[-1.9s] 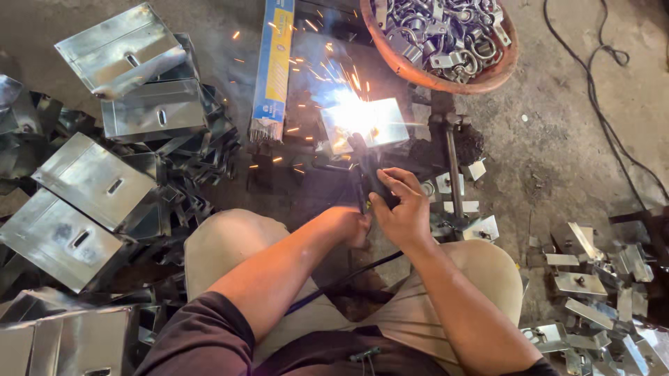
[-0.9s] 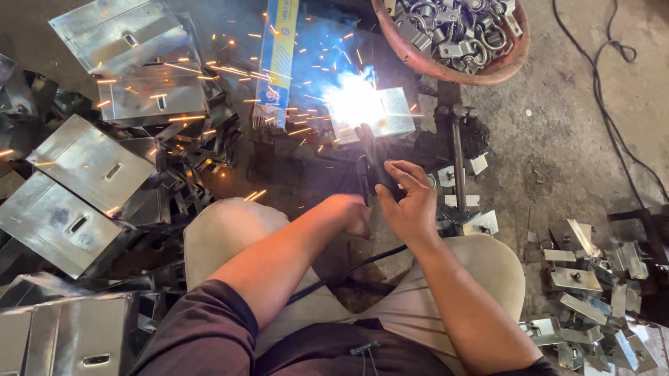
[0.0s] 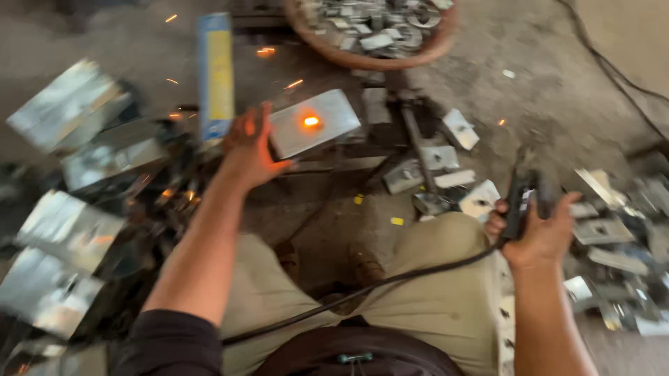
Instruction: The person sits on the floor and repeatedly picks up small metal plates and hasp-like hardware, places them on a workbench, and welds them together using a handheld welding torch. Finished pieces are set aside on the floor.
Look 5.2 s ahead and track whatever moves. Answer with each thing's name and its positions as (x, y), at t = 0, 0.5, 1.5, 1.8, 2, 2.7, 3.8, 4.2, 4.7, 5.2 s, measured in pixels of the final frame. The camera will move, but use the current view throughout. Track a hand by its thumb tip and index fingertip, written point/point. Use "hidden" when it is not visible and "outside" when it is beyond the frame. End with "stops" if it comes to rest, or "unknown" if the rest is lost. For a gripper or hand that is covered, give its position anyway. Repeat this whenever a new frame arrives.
black welding electrode holder: (521, 201) (496, 279) (544, 306) hidden hidden hidden (542, 265) stops
folded metal plate with welded hasp: (314, 123) (333, 120) hidden hidden hidden hidden hidden hidden hidden hidden
slotted folded metal plate: hidden hidden hidden hidden hidden outside (331, 143) (334, 149) stops
steel ring hasp: hidden hidden hidden hidden hidden hidden hidden hidden (441, 71) (377, 168)
left hand: (291, 167)/(264, 104) (303, 184)/(313, 133) (353, 198)/(346, 165) (219, 234)/(208, 198) (136, 250)/(104, 216) outside (345, 130)/(326, 127) (453, 62)/(429, 41) (451, 82)/(439, 68) (383, 141)/(381, 146)
right hand: (561, 196)/(516, 190) (497, 283)/(475, 286) (585, 304)/(579, 304) (581, 193)/(582, 200) (505, 131)/(505, 141) (417, 139)/(422, 142) (436, 144)/(437, 145) (414, 145)/(413, 146) (429, 139)/(447, 121) (377, 195)/(369, 179)

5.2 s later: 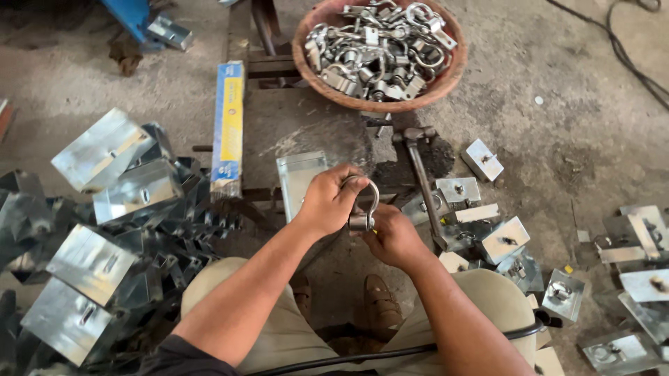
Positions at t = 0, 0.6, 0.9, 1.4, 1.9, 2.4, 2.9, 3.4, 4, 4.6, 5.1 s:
black welding electrode holder: (551, 321) (551, 321) (551, 321) hidden hidden hidden hidden hidden hidden (487, 175) (378, 181)
ball-peen hammer: (420, 172) (432, 164) (436, 165) (531, 236) (392, 198) (355, 236) (426, 172) (432, 179) (426, 178) stops
slotted folded metal plate: (305, 186) (305, 186) (305, 186) (305, 186) (305, 186) (324, 190) (305, 160) (320, 157) (316, 149) stops
steel ring hasp: (362, 207) (325, 178) (325, 177) (326, 174) (334, 179) (328, 179) (313, 127) (320, 150) (319, 145) (315, 143) (313, 142)
left hand: (364, 180)/(364, 185) (324, 152)/(320, 156) (323, 154)/(322, 154) (327, 149)/(321, 150) (333, 163)/(327, 155) (316, 161)/(313, 147) (314, 168)/(309, 166) (321, 151)/(320, 138) (319, 141)/(311, 138) (310, 140)/(309, 135) (310, 140)/(306, 136)
right hand: (366, 234)/(356, 217) (422, 192)/(441, 168) (439, 194)/(451, 178) (553, 232)/(534, 216) (414, 249)/(423, 228) (389, 257)/(396, 239) (450, 204)/(455, 184) (443, 207)/(454, 188) (541, 304)/(532, 310) (511, 180)/(500, 162) (372, 195)/(385, 176)

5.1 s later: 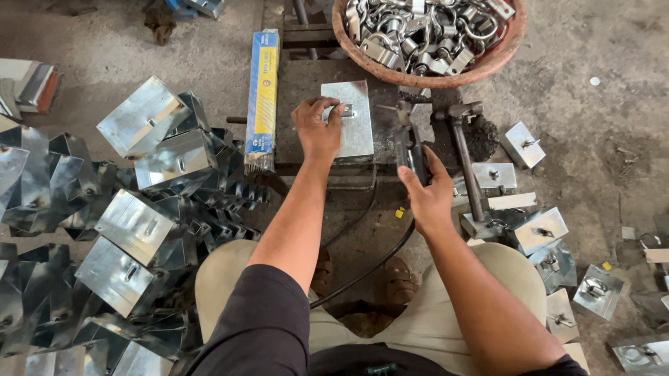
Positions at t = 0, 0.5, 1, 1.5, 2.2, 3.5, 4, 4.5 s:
black welding electrode holder: (412, 153) (393, 156) (392, 153) (389, 153) (399, 149) (444, 142) (479, 153) (455, 155)
left hand: (341, 109)/(336, 105) (342, 109)/(337, 106) (342, 107)/(338, 105) (340, 107)/(335, 104) (340, 106)/(331, 100) (372, 159)/(316, 141) (292, 154)/(329, 146) (302, 161)/(332, 148)
right hand: (404, 168)/(418, 148) (384, 173)/(403, 151) (385, 171)/(399, 151) (384, 171)/(397, 150) (392, 168)/(406, 148) (467, 146)/(436, 159) (488, 162)/(462, 157) (454, 171)/(456, 156)

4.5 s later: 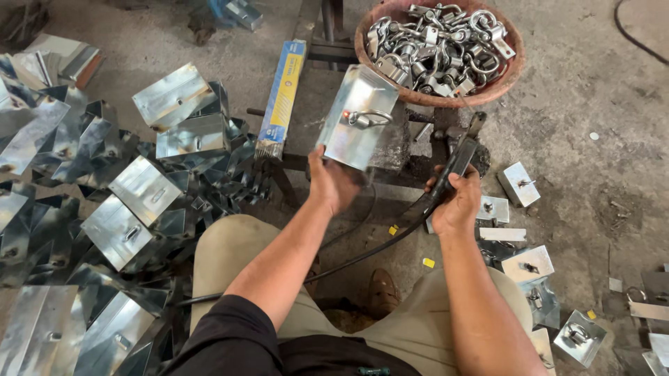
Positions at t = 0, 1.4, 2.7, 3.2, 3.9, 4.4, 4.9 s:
black welding electrode holder: (458, 163) (389, 167) (388, 164) (428, 148) (365, 173) stops
slotted folded metal plate: (359, 118) (354, 134) (356, 129) stops
steel ring hasp: (365, 119) (363, 134) (366, 128) stops
left hand: (320, 146)/(348, 143) (313, 164)/(317, 111) (318, 159)/(319, 106) (373, 264)/(374, 240) (393, 260)/(399, 233) (396, 254)/(398, 234) (397, 251)/(405, 226)
right hand: (455, 176)/(458, 165) (381, 180)/(394, 163) (385, 176)/(398, 160) (423, 172)/(433, 147) (366, 190)/(369, 169) stops

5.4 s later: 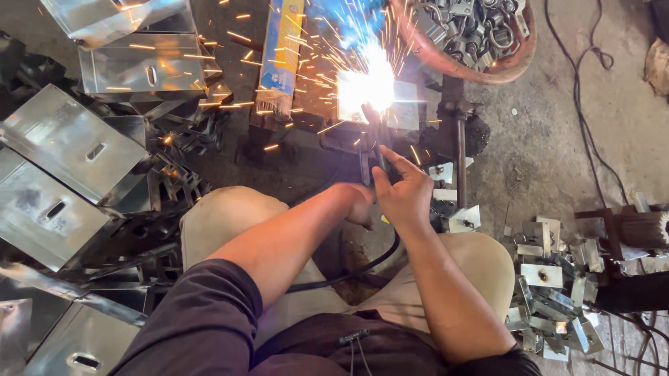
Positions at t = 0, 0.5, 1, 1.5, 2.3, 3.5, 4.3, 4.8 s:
black welding electrode holder: (377, 148) (521, 154) (533, 288) (477, 311) (497, 317) stops
slotted folded metal plate: (378, 102) (378, 102) (363, 101) (350, 88) (584, 340) hidden hidden hidden
steel ring hasp: (385, 98) (385, 98) (365, 101) (372, 78) (584, 341) hidden hidden hidden
slotted folded metal plate: hidden hidden hidden hidden hidden outside (377, 162) (400, 165)
left hand: (370, 231)/(373, 203) (365, 251)/(368, 229) (329, 137)/(336, 56) (308, 149)/(335, 105) (491, 283)/(517, 254) outside (365, 131)/(349, 128) (445, 107)/(430, 98)
right hand: (378, 170)/(385, 147) (527, 173)/(507, 144) (540, 295)/(517, 276) (475, 308)/(459, 315) (496, 321)/(489, 327) (432, 152)/(435, 158) (421, 167)/(417, 169) (409, 183)/(408, 181)

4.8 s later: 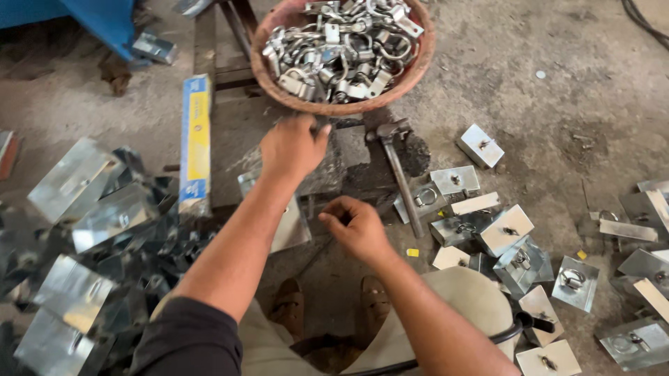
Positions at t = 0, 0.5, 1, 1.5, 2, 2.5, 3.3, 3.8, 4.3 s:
ball-peen hammer: (398, 170) (398, 170) (398, 170) (398, 170) (398, 170) (427, 155) (335, 224) (415, 211) (403, 169)
slotted folded metal plate: (277, 211) (277, 211) (277, 211) (277, 211) (277, 211) (277, 211) (277, 211) (277, 211) (249, 168)
steel ring hasp: hidden hidden (380, 55) (311, 198) (291, 186) (302, 184) (300, 184) (303, 188) (246, 146)
left hand: (327, 131)/(315, 130) (395, 55)/(394, 19) (383, 70)/(370, 62) (304, 187)/(302, 178) (284, 169)/(289, 172) (297, 164)/(296, 155) (297, 167)/(297, 158) (294, 172)/(287, 156) (258, 198)/(255, 195)
right hand: (322, 217)/(325, 214) (351, 210)/(349, 210) (356, 198)/(358, 197) (321, 221)/(326, 202) (365, 198)/(378, 172) (435, 191)/(445, 174) (363, 264)/(376, 270) (396, 266)/(398, 257) (418, 205)/(428, 189)

